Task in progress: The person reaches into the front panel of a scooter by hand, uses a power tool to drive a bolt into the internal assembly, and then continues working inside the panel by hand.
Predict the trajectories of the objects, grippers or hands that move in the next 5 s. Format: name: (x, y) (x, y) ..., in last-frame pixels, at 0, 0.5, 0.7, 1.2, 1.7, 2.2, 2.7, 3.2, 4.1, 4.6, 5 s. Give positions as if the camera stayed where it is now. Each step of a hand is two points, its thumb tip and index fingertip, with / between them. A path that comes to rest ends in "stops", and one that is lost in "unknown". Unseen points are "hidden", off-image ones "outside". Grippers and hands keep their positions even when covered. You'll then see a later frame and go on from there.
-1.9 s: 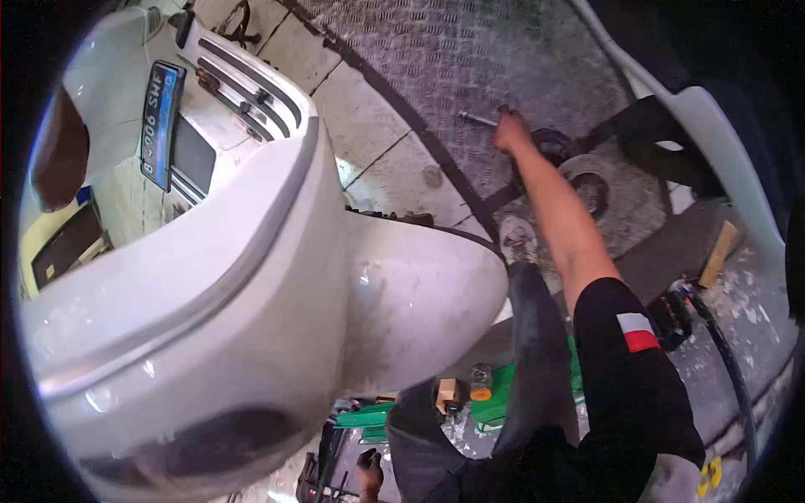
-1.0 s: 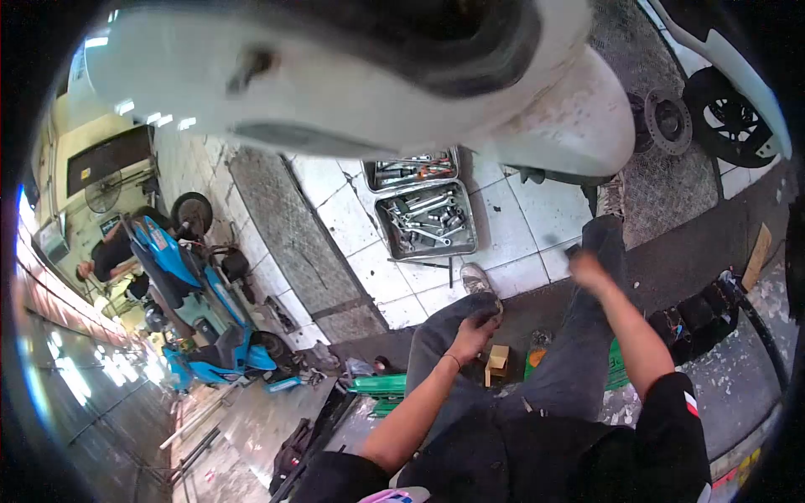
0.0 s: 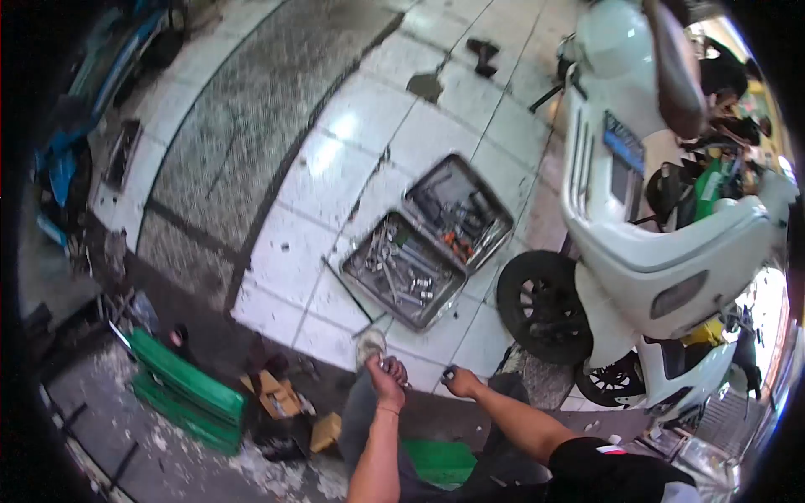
chrome socket extension bar: (389, 368) hidden hidden hidden outside outside outside outside outside outside outside
small dark metal socket: (449, 373) (565, 378) (581, 284) outside (530, 59) (518, 205) (368, 25) (362, 20) hidden hidden hidden
left hand: (374, 350)/(388, 370) (201, 410)/(218, 402) (194, 379)/(210, 380) outside outside outside outside outside outside outside outside
right hand: (443, 376)/(448, 369) (563, 382)/(560, 376) (566, 379)/(567, 390) outside (550, 136)/(548, 138) (524, 184)/(505, 193) (388, 13)/(358, 21) (383, 9)/(358, 28) (411, 21)/(385, 28) (401, 20)/(386, 22) (400, 17)/(381, 26)

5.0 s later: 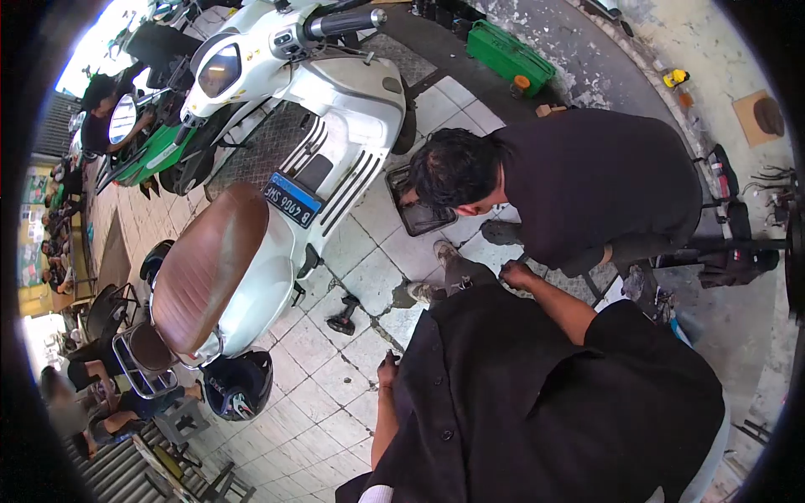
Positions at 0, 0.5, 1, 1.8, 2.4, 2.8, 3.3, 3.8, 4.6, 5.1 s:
chrome socket extension bar: (390, 360) (382, 358) (384, 361) (385, 361) (349, 369) (348, 358) (346, 343) (325, 346) (290, 268) hidden
left hand: (387, 346)/(398, 353) (381, 347)/(387, 349) (380, 351)/(390, 353) (385, 351)/(390, 352) (353, 358)/(359, 359) (363, 352)/(367, 354) (346, 334)/(353, 332) (337, 342)/(331, 342) (296, 263)/(297, 258) (303, 268)/(305, 266)
right hand: (501, 272)/(504, 273) (510, 284)/(512, 280) (504, 274)/(508, 271) (490, 263)/(480, 250) (461, 255)/(466, 255) (492, 264)/(495, 272) (484, 275)/(484, 274) (447, 255)/(451, 257) (424, 228)/(431, 227) (440, 318)/(443, 323)

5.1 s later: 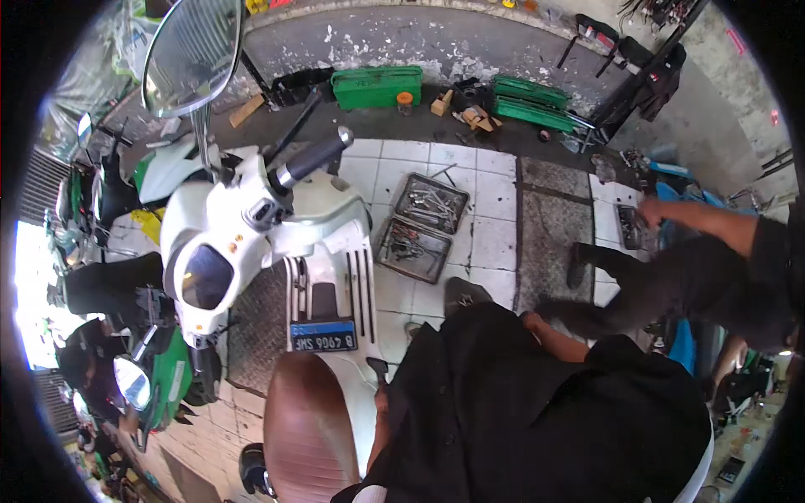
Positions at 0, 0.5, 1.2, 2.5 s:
left hand: (384, 379)/(384, 376) (366, 314)/(375, 316) (283, 145)/(269, 173) (315, 230)/(320, 223)
right hand: (515, 323)/(519, 324) (536, 291)/(538, 291) (512, 124)/(511, 126) (290, 108)/(291, 111)

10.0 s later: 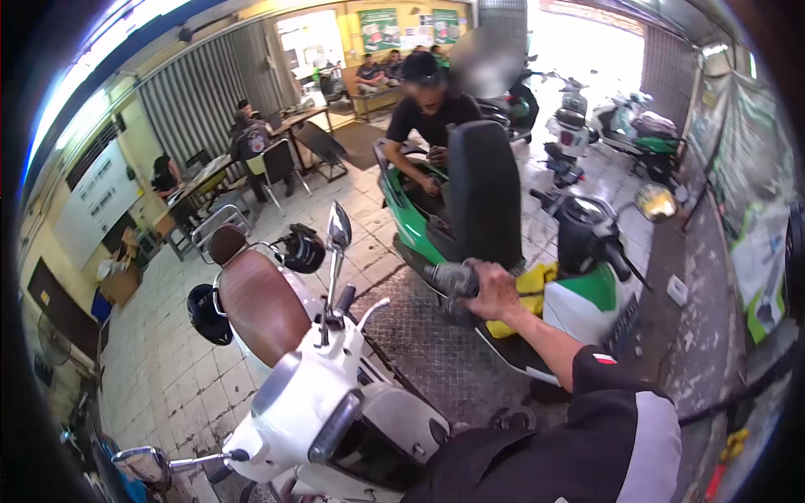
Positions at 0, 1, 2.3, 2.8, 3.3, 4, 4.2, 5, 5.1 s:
small dark wrench: hidden hidden hidden hidden (364, 483) (364, 483) (364, 477) outside outside

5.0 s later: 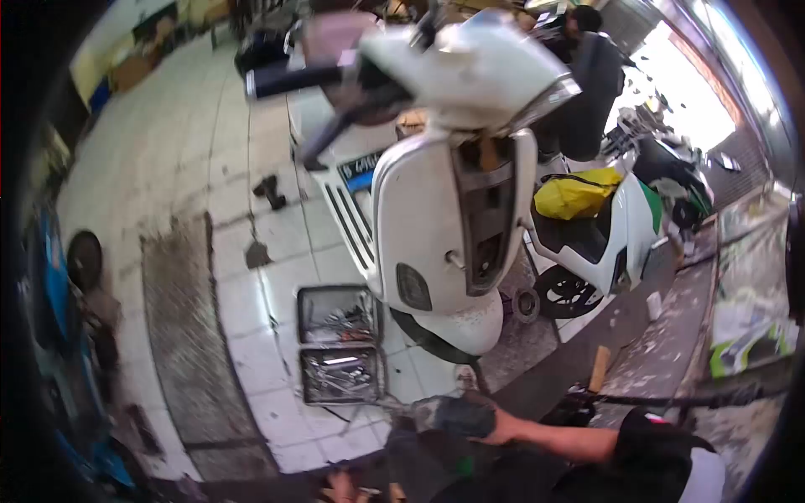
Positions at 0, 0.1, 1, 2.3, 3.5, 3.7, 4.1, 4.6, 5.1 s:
grey and black cordless impact wrench: (455, 416) (489, 405) (592, 207) (583, 191) (582, 191) (583, 192) (583, 187) stops
chrome socket extension bar: (392, 407) (417, 387) (536, 160) (531, 152) (522, 151) stops
small dark wrench: (342, 427) (346, 461) (491, 170) (495, 161) (477, 153) stops
left hand: (344, 456)/(341, 452) (349, 453)/(343, 445) (489, 165)/(478, 156) (494, 158)/(486, 155) (477, 147)/(467, 152) (474, 149)/(466, 153) (471, 150)/(461, 154) (478, 147)/(468, 150) (491, 146)/(460, 150)
right hand: (466, 436)/(461, 397) (496, 433)/(493, 395) (586, 231)/(581, 227) (580, 213)/(574, 206) (574, 215)/(568, 196) (573, 214)/(566, 200) (576, 218)/(568, 202) (571, 211)/(564, 197) (575, 208)/(564, 193)

